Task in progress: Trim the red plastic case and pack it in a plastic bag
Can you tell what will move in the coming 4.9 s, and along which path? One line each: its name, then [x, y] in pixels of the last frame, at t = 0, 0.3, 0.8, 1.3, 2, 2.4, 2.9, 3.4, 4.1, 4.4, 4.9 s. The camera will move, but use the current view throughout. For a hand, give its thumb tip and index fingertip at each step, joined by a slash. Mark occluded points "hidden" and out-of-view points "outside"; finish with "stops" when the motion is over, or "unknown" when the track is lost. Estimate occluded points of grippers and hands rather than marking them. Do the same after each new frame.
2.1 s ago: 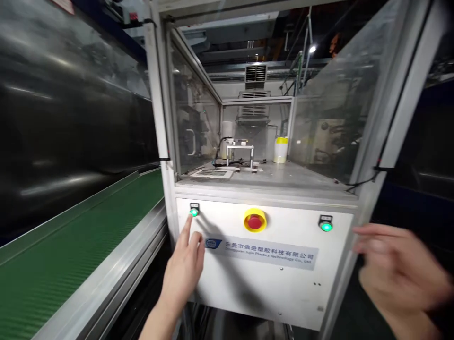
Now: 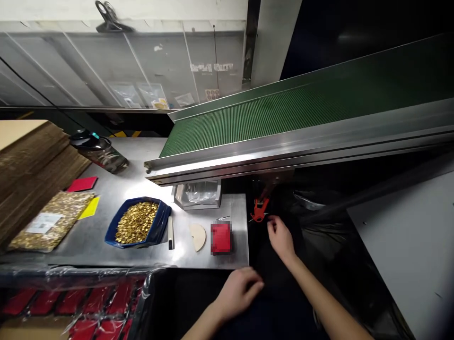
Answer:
red and black plastic case: [221, 238] [221, 238] [223, 291] [227, 287] outside outside outside [239, 337] [238, 336] [239, 337] [234, 335]
left hand: [265, 284]/[265, 291] [221, 290]/[223, 299] [201, 281]/[218, 262] [236, 309]/[211, 258] [216, 317]/[241, 283] [211, 327]/[235, 288] [219, 329]/[249, 311] [220, 320]/[245, 303] [221, 319]/[242, 305] [221, 320]/[243, 305] [214, 311]/[240, 289]
right hand: [269, 225]/[265, 220] [223, 262]/[217, 223] [227, 339]/[225, 250] [236, 298]/[233, 262] [250, 255]/[247, 262] [225, 227]/[225, 214] [233, 276]/[235, 292] [236, 270]/[234, 286] [236, 269]/[231, 287] [239, 268]/[234, 282] [236, 234]/[233, 231]

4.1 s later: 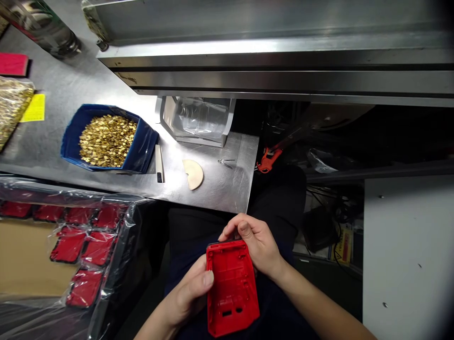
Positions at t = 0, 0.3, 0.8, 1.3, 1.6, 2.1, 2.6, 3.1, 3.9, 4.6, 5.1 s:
red and black plastic case: [232, 287] [232, 287] [226, 283] [224, 282] [232, 278] [228, 282] [230, 288] [230, 288] [223, 260] [234, 261] [234, 267]
metal nail clipper: [226, 162] [226, 162] [226, 162] [237, 180] [236, 242] [221, 256] [218, 253] [216, 253] [222, 178] stops
left hand: [214, 273]/[237, 254] [213, 273]/[237, 253] [206, 264]/[235, 237] [200, 266]/[229, 234] [215, 268]/[236, 243] [218, 276]/[236, 244] [215, 270]/[239, 249] [215, 271]/[240, 251] [216, 245]/[214, 223] [223, 235]/[228, 222] [220, 232]/[233, 230]
right hand: [238, 222]/[227, 237] [241, 221]/[231, 233] [238, 181]/[234, 176] [237, 182]/[238, 181] [241, 243]/[239, 233] [229, 266]/[222, 260] [235, 264]/[222, 253] [236, 255]/[226, 246] [238, 222]/[234, 221] [240, 293]/[236, 289] [241, 300]/[241, 295]

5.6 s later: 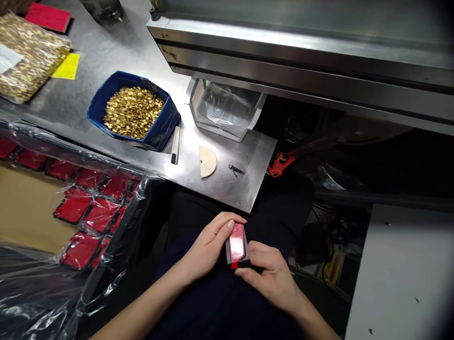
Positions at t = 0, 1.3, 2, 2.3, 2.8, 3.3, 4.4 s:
red and black plastic case: [237, 245] [236, 241] [242, 247] [242, 254] [234, 249] [236, 255] [241, 239]
left hand: [234, 222]/[245, 222] [239, 224]/[249, 226] [230, 220]/[248, 211] [230, 236]/[248, 214] [220, 222]/[229, 199] [229, 225]/[245, 217] [245, 270]/[234, 212]
right hand: [236, 272]/[233, 273] [237, 240]/[233, 249] [246, 254]/[241, 258] [248, 250]/[245, 263] [244, 272]/[234, 277] [237, 243]/[236, 258] [258, 224]/[251, 237]

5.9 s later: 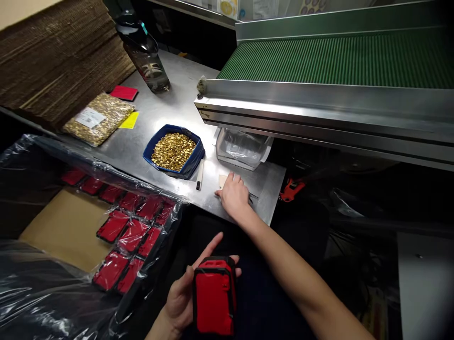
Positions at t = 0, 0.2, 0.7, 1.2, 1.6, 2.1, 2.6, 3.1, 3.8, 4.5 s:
red and black plastic case: [214, 297] [212, 285] [219, 267] stops
beige half-round pad: [223, 181] [222, 188] [263, 236] [249, 258] [236, 278] [237, 275] [237, 276] [234, 274] [235, 271] [232, 277]
left hand: [191, 266]/[220, 244] [194, 253]/[223, 244] [210, 235]/[229, 237] [214, 234]/[232, 237] [217, 236]/[234, 240] stops
right hand: [218, 189]/[231, 178] [222, 193]/[226, 185] [261, 237]/[265, 247] [252, 270]/[246, 255] [242, 283]/[244, 282] [240, 279]/[244, 279] [240, 280]/[243, 281] [236, 276]/[239, 279] [236, 277]/[239, 276] [232, 277]/[239, 277]

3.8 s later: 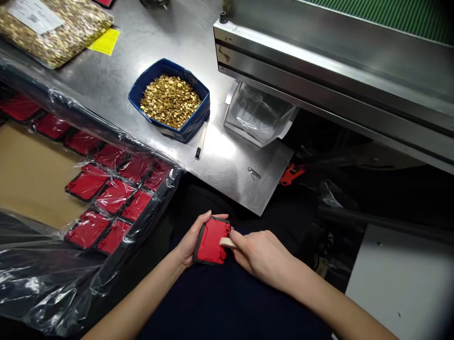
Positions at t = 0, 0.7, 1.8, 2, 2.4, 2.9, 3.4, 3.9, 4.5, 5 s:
red and black plastic case: [212, 242] [216, 242] [218, 240] [220, 237] [223, 228] [230, 235] [235, 237] [245, 250] [240, 232] [241, 233]
beige half-round pad: [228, 243] [226, 248] [240, 193] [233, 176] stops
orange air blow gun: [291, 174] [291, 174] [291, 174] [291, 174] [291, 174] [284, 241] [284, 257] [311, 239] [306, 196] [298, 174]
left hand: [213, 211]/[228, 217] [215, 210]/[229, 217] [207, 209]/[223, 213] [203, 217]/[219, 212] [206, 203]/[227, 212] [213, 219]/[215, 209] [232, 250]/[221, 202] [234, 268]/[244, 219] [219, 220]/[225, 203] [223, 218]/[226, 202]
right hand: [231, 250]/[234, 249] [227, 249]/[234, 249] [237, 193]/[238, 191] [263, 177]/[263, 171] [295, 179]/[289, 167] [288, 235]/[282, 230] [289, 254]/[291, 252] [298, 242]/[309, 242] [304, 191]/[294, 188] [300, 180]/[297, 168]

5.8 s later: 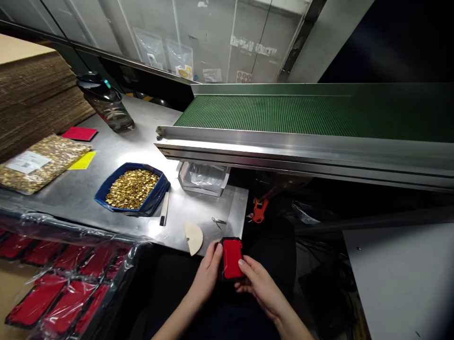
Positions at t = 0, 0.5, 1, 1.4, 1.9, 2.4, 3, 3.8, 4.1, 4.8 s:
red and black plastic case: [231, 258] [229, 244] [229, 244] [229, 244] [229, 244] [229, 244] [229, 244] [251, 236] [257, 256] [258, 244]
small clear plastic bag: hidden hidden [213, 179] [231, 193] [241, 211] [229, 213] [211, 235] [219, 223] [235, 216] [246, 215]
left hand: [222, 244]/[224, 242] [212, 175]/[210, 175] [210, 172]/[210, 176] [226, 203]/[227, 209] [233, 229]/[231, 231] [213, 221]/[212, 221] [203, 240]/[196, 245] [206, 216]/[201, 241] [226, 216]/[213, 239] [233, 236]/[235, 239]
right hand: [239, 257]/[232, 258] [237, 253]/[238, 247] [256, 251]/[249, 253] [225, 212]/[228, 210] [241, 226]/[247, 233] [242, 230]/[242, 232] [213, 230]/[219, 224] [259, 242]/[258, 243] [265, 279]/[267, 278] [262, 261]/[261, 259]

